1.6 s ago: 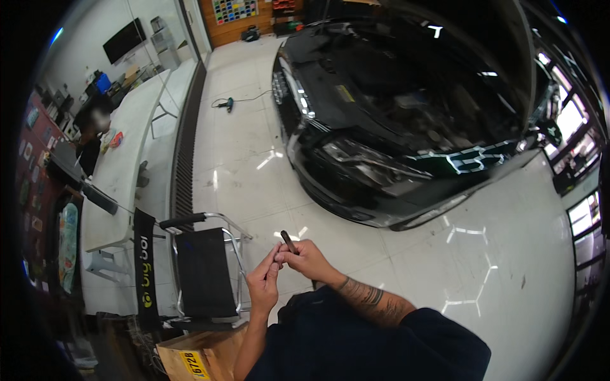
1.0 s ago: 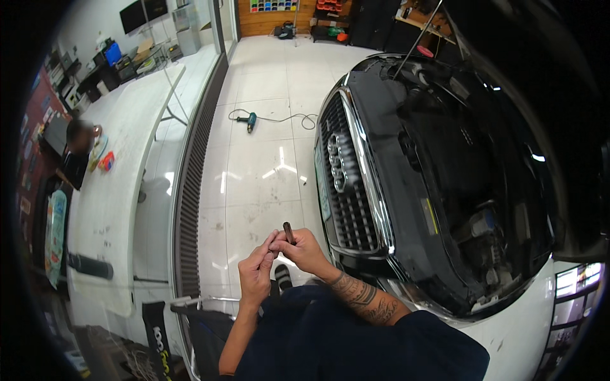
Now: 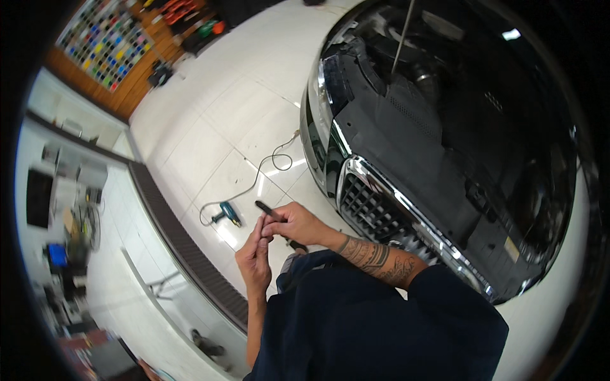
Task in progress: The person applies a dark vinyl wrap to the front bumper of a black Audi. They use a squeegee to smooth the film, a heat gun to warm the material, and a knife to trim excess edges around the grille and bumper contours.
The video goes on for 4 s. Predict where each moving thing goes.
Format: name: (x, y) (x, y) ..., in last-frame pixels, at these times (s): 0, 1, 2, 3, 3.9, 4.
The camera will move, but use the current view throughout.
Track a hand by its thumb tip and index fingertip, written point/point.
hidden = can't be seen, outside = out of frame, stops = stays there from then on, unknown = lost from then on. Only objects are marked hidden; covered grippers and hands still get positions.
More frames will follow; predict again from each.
slim metal utility knife: (268, 211) (319, 135) (315, 168) (360, 173) (367, 174) (368, 171)
dark green vinyl strip: hidden (265, 98) (300, 152) (338, 147) stops
left hand: (265, 237)/(261, 218) (257, 78)/(262, 83) (293, 150)/(292, 146) (330, 123)/(330, 121) (326, 126)/(328, 126) (323, 126)/(326, 126)
right hand: (264, 232)/(265, 235) (305, 137)/(300, 139) (302, 159)/(301, 163) (352, 168)/(347, 174) (356, 166)/(353, 171) (356, 164)/(354, 169)

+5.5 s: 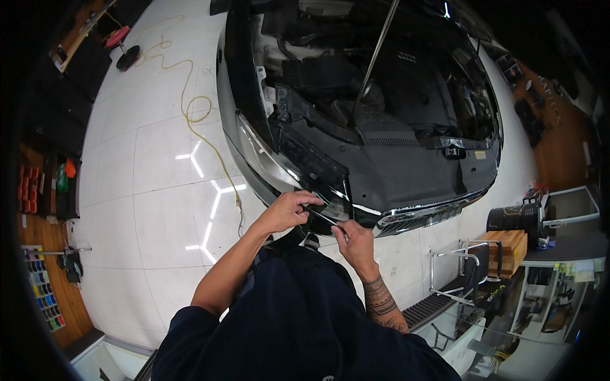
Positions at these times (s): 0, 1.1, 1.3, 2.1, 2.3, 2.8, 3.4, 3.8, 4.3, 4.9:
slim metal utility knife: (326, 218) (321, 252) (367, 240) (413, 235) (408, 259) (314, 241) hidden hidden hidden hidden
dark green vinyl strip: (322, 207) (305, 125) (301, 107) (412, 143) (385, 140) (237, 269) (211, 273) (240, 241) (337, 251) (322, 253)
dark green vinyl strip: hidden (255, 203) (270, 173) (392, 174) (389, 170) stops
left hand: (302, 215)/(321, 204) (261, 179)/(285, 161) (285, 146)/(298, 118) (403, 156)/(409, 145) (381, 145)/(382, 135) (238, 280)/(237, 276) (219, 288)/(219, 287) (229, 244)/(231, 245) (260, 267)/(258, 261) (317, 243)/(322, 248)
right hand: (333, 228)/(339, 226) (333, 254)/(335, 251) (369, 250)/(371, 251) (418, 248)/(418, 242) (416, 266)/(415, 262) (322, 230)/(316, 228) (263, 275)/(256, 265) (249, 247)/(248, 244) (341, 251)/(345, 254) (356, 237)/(353, 230)

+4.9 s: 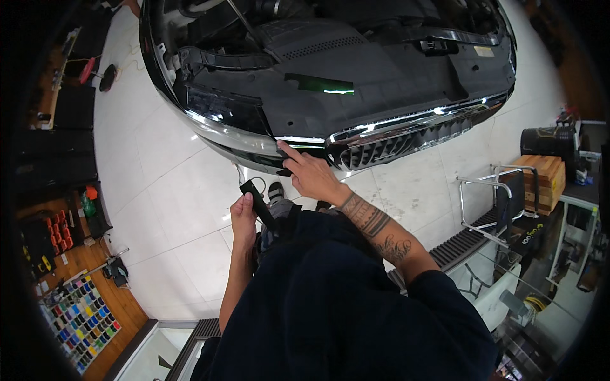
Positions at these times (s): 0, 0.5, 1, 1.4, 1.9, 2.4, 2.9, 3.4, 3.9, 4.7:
dark green vinyl strip: (257, 203) (266, 197) (253, 195) (236, 193) (261, 190) (282, 196) (307, 203) (324, 202) (338, 201) (345, 199)
left hand: (247, 193)/(259, 196) (258, 191)/(268, 200) (247, 188)/(255, 196) (232, 184)/(237, 196) (259, 183)/(253, 193) (286, 190)/(281, 190) (309, 199)/(307, 201) (325, 197)/(321, 198) (335, 199)/(331, 198) (344, 195)/(341, 192)
right hand: (295, 178)/(290, 169) (325, 178)/(326, 174) (321, 177)/(325, 163) (318, 168)/(334, 142) (303, 169)/(308, 136) (294, 180)/(290, 183) (314, 201)/(315, 197) (332, 194)/(335, 191) (345, 193)/(344, 191) (349, 191)/(349, 188)

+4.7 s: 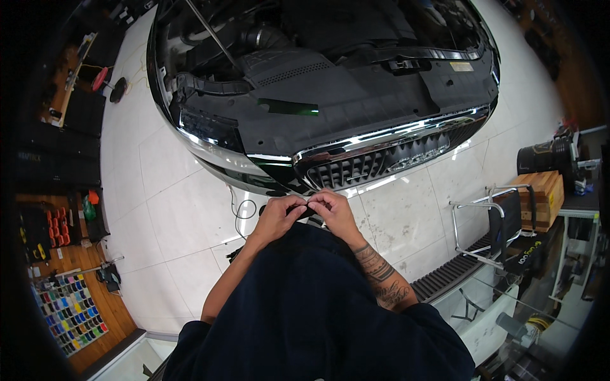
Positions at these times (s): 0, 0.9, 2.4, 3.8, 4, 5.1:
dark green vinyl strip: (307, 211) (288, 201) (356, 221) (267, 175) (267, 173) (263, 177)
left hand: (305, 208)/(303, 205) (276, 202)/(274, 199) (254, 152)/(254, 132) (252, 155)/(254, 151) (248, 152)/(248, 146) (253, 177)/(262, 147)
right hand: (311, 205)/(312, 202) (304, 198)/(304, 193) (369, 236)/(372, 232) (278, 196)/(283, 196) (281, 196)/(285, 195) (272, 176)/(275, 173)

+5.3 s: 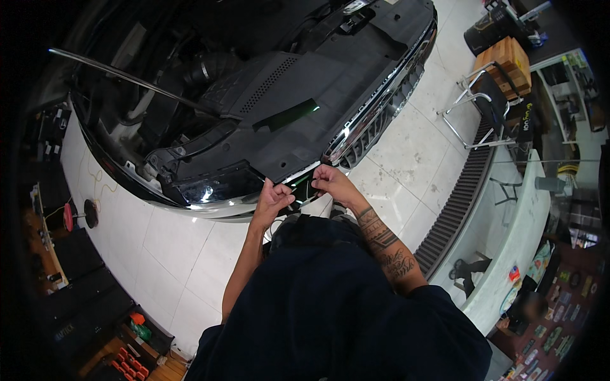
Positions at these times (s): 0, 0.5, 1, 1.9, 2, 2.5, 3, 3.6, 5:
left hand: (294, 198)/(280, 168) (291, 192)/(281, 172) (288, 189)/(279, 172) (285, 181)/(277, 176) (285, 181)/(277, 175) (284, 181)/(277, 177) (282, 182)/(275, 177) (283, 181)/(276, 176) (280, 190)/(276, 180)
right hand: (311, 184)/(314, 180) (320, 167)/(322, 164) (318, 167)/(323, 161) (320, 164)/(329, 160) (320, 163)/(329, 160) (319, 160)/(335, 163) (317, 163)/(349, 160) (309, 166)/(345, 164) (285, 183)/(330, 177)

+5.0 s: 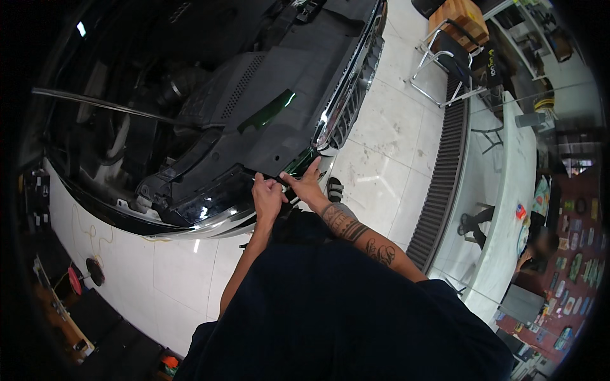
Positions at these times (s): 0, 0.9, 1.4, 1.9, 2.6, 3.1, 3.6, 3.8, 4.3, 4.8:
left hand: (277, 183)/(271, 175) (256, 188)/(267, 166) (260, 179)/(265, 169) (291, 191)/(294, 191) (283, 174)/(284, 179) (284, 171)/(283, 176) (285, 175)/(285, 177) (286, 176)/(285, 177) (284, 177)/(285, 176) (299, 191)/(300, 188)
right hand: (280, 175)/(321, 159) (287, 168)/(304, 172) (312, 167)/(319, 175) (309, 157)/(306, 153) (287, 156)/(284, 146) (287, 161)/(279, 149) (281, 167)/(274, 148) (280, 169)/(273, 148) (281, 168)/(273, 148) (285, 167)/(283, 148)

